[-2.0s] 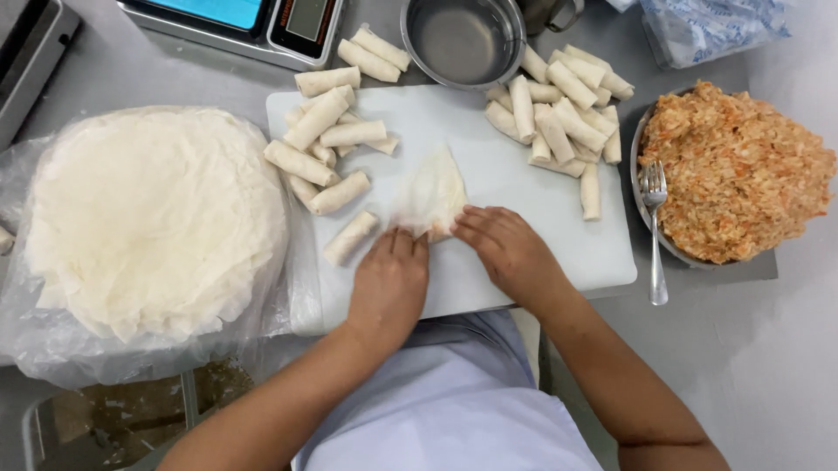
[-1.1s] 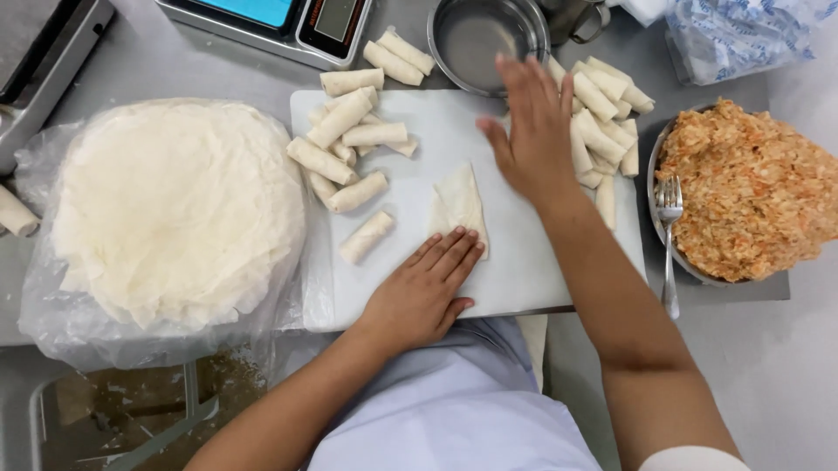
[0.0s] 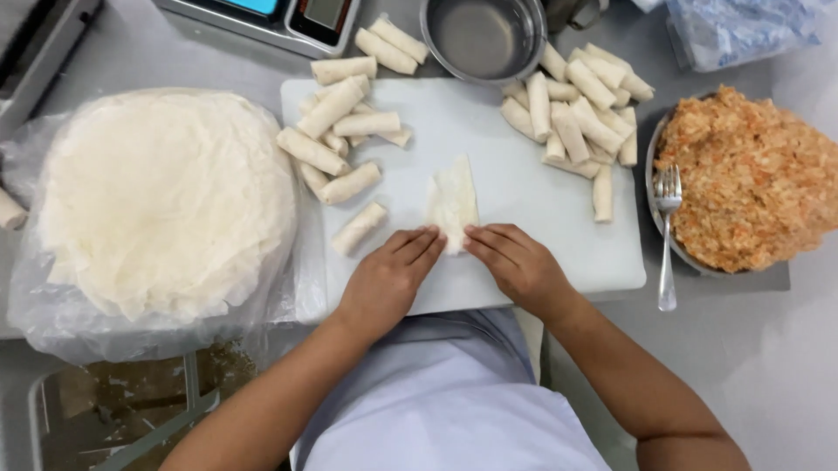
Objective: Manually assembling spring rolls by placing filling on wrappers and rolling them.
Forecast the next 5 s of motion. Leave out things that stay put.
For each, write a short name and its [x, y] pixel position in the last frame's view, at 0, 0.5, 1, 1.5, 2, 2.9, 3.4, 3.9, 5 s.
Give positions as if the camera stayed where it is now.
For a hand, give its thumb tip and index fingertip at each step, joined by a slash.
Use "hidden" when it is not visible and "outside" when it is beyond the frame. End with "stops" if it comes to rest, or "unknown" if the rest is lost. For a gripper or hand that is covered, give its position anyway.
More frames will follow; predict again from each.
spring roll wrapper / roll: [453, 213] [450, 209] [450, 184] [456, 197] [381, 173] [356, 157] stops
spring roll wrapper / roll: hidden hidden hidden hidden hidden [35, 238] [258, 224] [480, 209] [474, 215]
left hand: [427, 259]/[445, 242] [430, 237]/[441, 216] [421, 209]/[429, 185] [433, 211]/[433, 173] [240, 229]/[227, 207] outside [139, 210]/[159, 178] [412, 215]/[422, 210] [469, 278]/[484, 246]
right hand: [473, 255]/[462, 242] [471, 225]/[462, 208] [463, 199]/[466, 178] [464, 205]/[460, 170] [369, 220]/[370, 182] [245, 319]/[208, 252] [329, 220]/[327, 116] [504, 297]/[490, 277] [667, 262]/[664, 266]

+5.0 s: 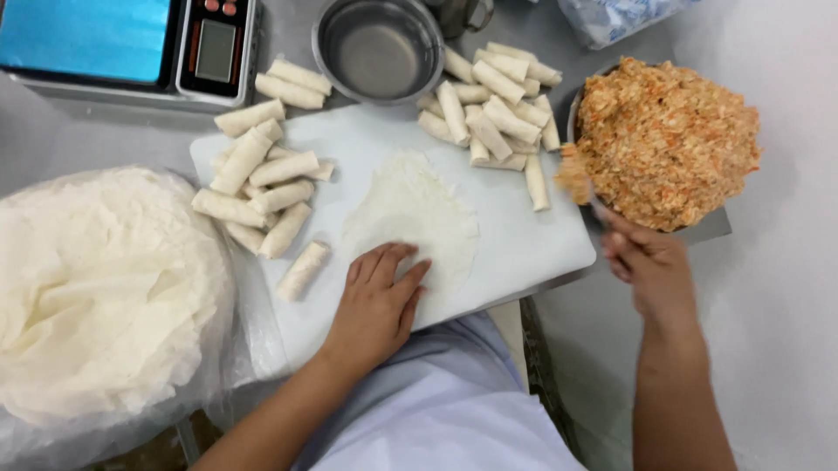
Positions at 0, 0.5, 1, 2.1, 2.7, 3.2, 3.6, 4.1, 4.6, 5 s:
metal fork: [598, 209] [487, 249] [609, 204] stops
spring roll wrapper / roll: [412, 229] [412, 236] [414, 205] [398, 215] [398, 215] [398, 217] [400, 214] [396, 193] [406, 198] [396, 206]
left hand: [421, 291]/[428, 257] [408, 300]/[403, 299] [412, 248]/[426, 235] [381, 267]/[387, 245] [430, 302]/[415, 239] [422, 302]/[403, 230] [374, 235]/[380, 215] [368, 215]/[371, 201] [384, 222]/[381, 195] [373, 225]/[362, 177]
right hand: [608, 233]/[605, 238] [528, 265]/[508, 264] [494, 227]/[498, 201] [414, 259]/[407, 239] [407, 196]/[379, 143] [413, 256]/[394, 180] [414, 221]/[412, 210] [407, 202]/[403, 189] [407, 203]/[402, 186] [380, 236]/[370, 197]

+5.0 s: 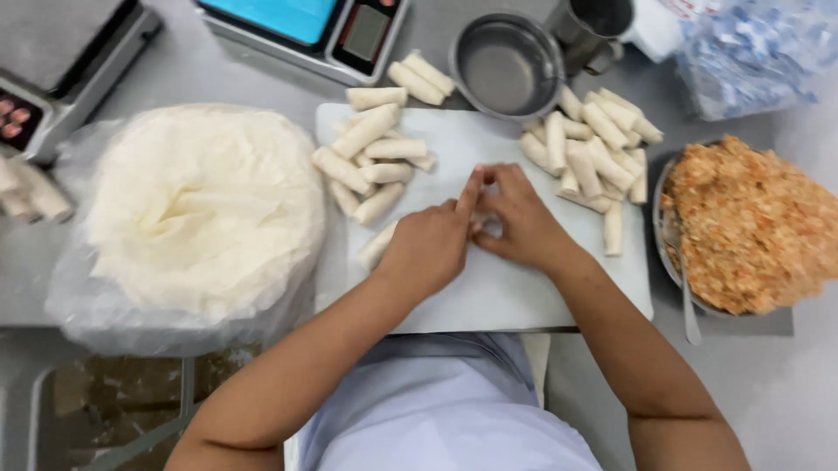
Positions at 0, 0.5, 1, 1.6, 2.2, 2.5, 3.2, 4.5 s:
metal fork: [681, 268] [681, 268] [681, 268] [681, 268] [681, 268] [681, 268] [681, 268] [714, 295]
spring roll wrapper / roll: [482, 216] [406, 169] [315, 114] stops
spring roll wrapper / roll: hidden [174, 194] [394, 193] [494, 248] [489, 266] [499, 246] [509, 239] [518, 255]
left hand: [467, 224]/[470, 179] [118, 171]/[130, 179] [304, 180]/[350, 157] [434, 276]/[451, 272] [449, 254]/[452, 231] [484, 264]/[469, 199] [467, 250]/[482, 235] [451, 282]/[473, 277]
right hand: [464, 237]/[469, 200] [310, 230]/[305, 135] [444, 190]/[446, 176] [517, 332]/[515, 302] [472, 231]/[469, 196] [497, 221]/[509, 213] [551, 277]/[564, 256] [727, 341]/[717, 303]

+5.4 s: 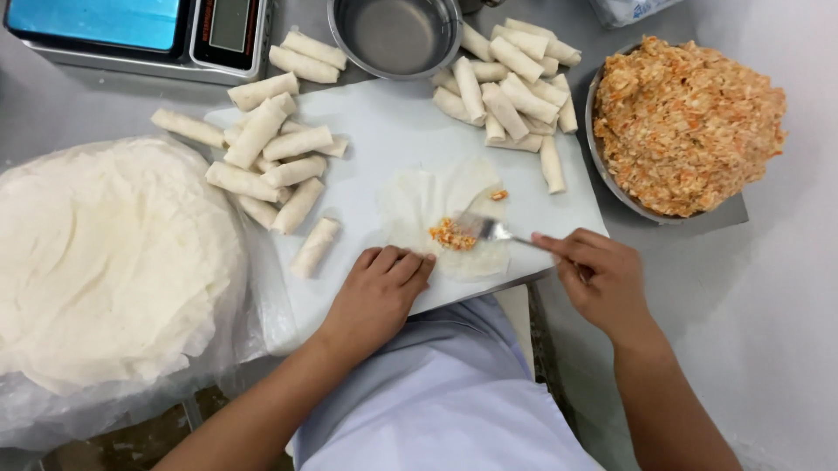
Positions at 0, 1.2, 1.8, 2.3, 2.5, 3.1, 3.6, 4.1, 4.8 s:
metal fork: [521, 241] [633, 200] stops
spring roll wrapper / roll: [445, 220] [462, 203] [463, 214] [457, 219] [461, 210] [447, 215] [448, 219] stops
left hand: [425, 278]/[428, 269] [432, 223]/[427, 221] [448, 244]/[462, 229] [442, 257]/[461, 240] [441, 235]/[456, 222] [424, 257]/[438, 229] [456, 288]/[461, 236] [453, 288]/[462, 237] [439, 275]/[448, 231]
right hand: [562, 252]/[540, 253] [504, 228]/[499, 212] [477, 245]/[476, 219] [462, 265]/[476, 215] [483, 228]/[507, 237] [465, 257]/[453, 240] [417, 114]/[417, 46] [500, 230]/[473, 145] [460, 266]/[464, 231]

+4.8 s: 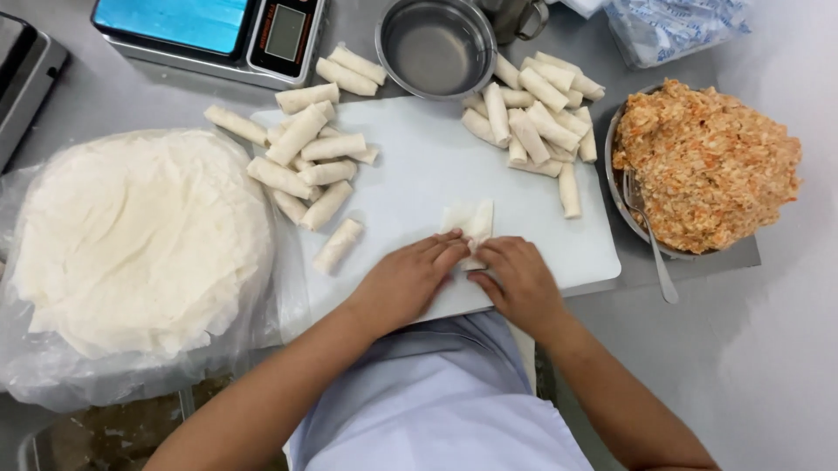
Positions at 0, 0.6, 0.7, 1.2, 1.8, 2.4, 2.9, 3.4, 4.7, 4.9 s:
metal fork: [647, 229] [647, 229] [647, 229] [647, 229] [647, 229] [647, 229] [647, 229] [645, 224] [640, 218] [523, 236]
spring roll wrapper / roll: [471, 237] [470, 217] [471, 223] [478, 213] [547, 101] [551, 106] stops
spring roll wrapper / roll: hidden hidden hidden hidden hidden outside [436, 211] [448, 225] [450, 225] [444, 230]
left hand: [453, 286]/[466, 245] [456, 216]/[461, 212] [453, 220]/[464, 213] [458, 221]/[472, 186] [216, 295]/[207, 286] outside [391, 242]/[391, 223] [442, 293]/[444, 260] [448, 294]/[463, 266] [441, 297]/[444, 293]
right hand: [474, 280]/[481, 246] [485, 221]/[482, 214] [485, 225]/[482, 214] [476, 234]/[489, 195] [513, 108]/[542, 81] [265, 299]/[232, 229] [468, 201]/[480, 185] [646, 244]/[663, 246] [640, 245]/[634, 223] [549, 263]/[532, 250]

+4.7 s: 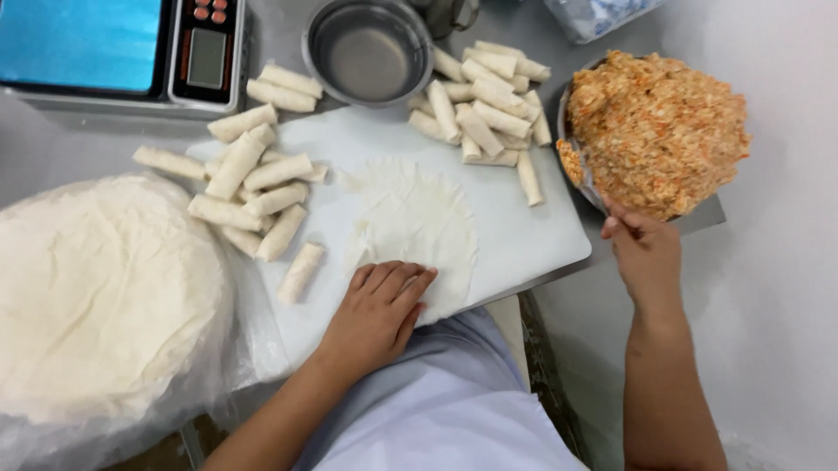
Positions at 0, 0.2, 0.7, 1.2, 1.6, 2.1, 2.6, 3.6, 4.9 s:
metal fork: [601, 199] [487, 236] [578, 166] [589, 197] stops
spring roll wrapper / roll: [412, 235] [408, 241] [416, 211] [412, 215] [393, 218] [395, 219] [398, 218] [391, 216] [404, 204]
left hand: [421, 305]/[432, 276] [414, 310]/[417, 305] [391, 212]/[397, 185] [401, 257]/[415, 233] [369, 270]/[379, 251] [406, 283]/[408, 247] [435, 305]/[425, 246] [438, 309]/[424, 246] [388, 237]/[396, 216]
right hand: [605, 225]/[597, 204] [518, 258]/[499, 247] [560, 203]/[564, 176] [450, 227]/[478, 231] [424, 256]/[413, 257] [427, 258]/[415, 250] [382, 142]/[377, 66] [362, 202]/[340, 160] [424, 227]/[413, 209]

